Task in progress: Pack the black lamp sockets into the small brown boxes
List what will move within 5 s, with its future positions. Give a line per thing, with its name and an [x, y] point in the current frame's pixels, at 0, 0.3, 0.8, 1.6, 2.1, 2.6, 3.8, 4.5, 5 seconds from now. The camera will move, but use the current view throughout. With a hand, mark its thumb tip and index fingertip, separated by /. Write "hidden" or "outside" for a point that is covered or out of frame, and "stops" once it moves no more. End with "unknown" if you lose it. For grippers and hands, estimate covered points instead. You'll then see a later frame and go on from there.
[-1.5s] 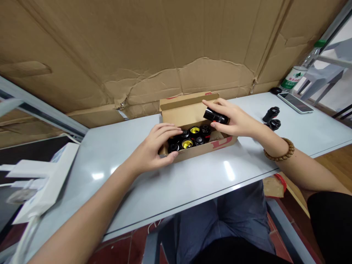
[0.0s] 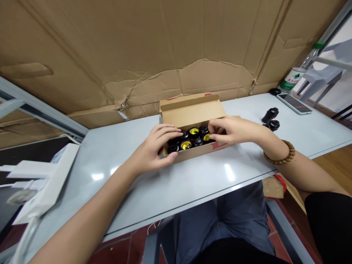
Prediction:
black lamp socket: [270, 115] [270, 115] [270, 115] [270, 115] [249, 113] [224, 104] [218, 110] [218, 112] [217, 109]
right hand: [211, 138]/[215, 136] [208, 139]/[216, 135] [210, 139]/[222, 135] [249, 103]/[261, 104] [247, 120]/[244, 119] [217, 112]/[214, 104] [212, 119]/[209, 111] [215, 120]/[208, 116] [212, 119]/[209, 109]

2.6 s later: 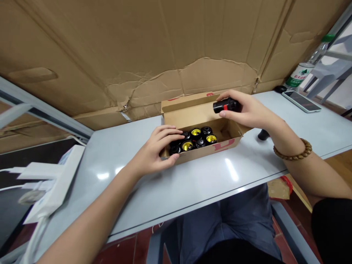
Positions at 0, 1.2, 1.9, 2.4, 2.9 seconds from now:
black lamp socket: [227, 106] [220, 113] [220, 116] [219, 112] [220, 109]
right hand: [220, 112]/[217, 104] [214, 119]/[211, 111] [217, 120]/[211, 116] [214, 119]/[211, 109] [218, 115]/[213, 105]

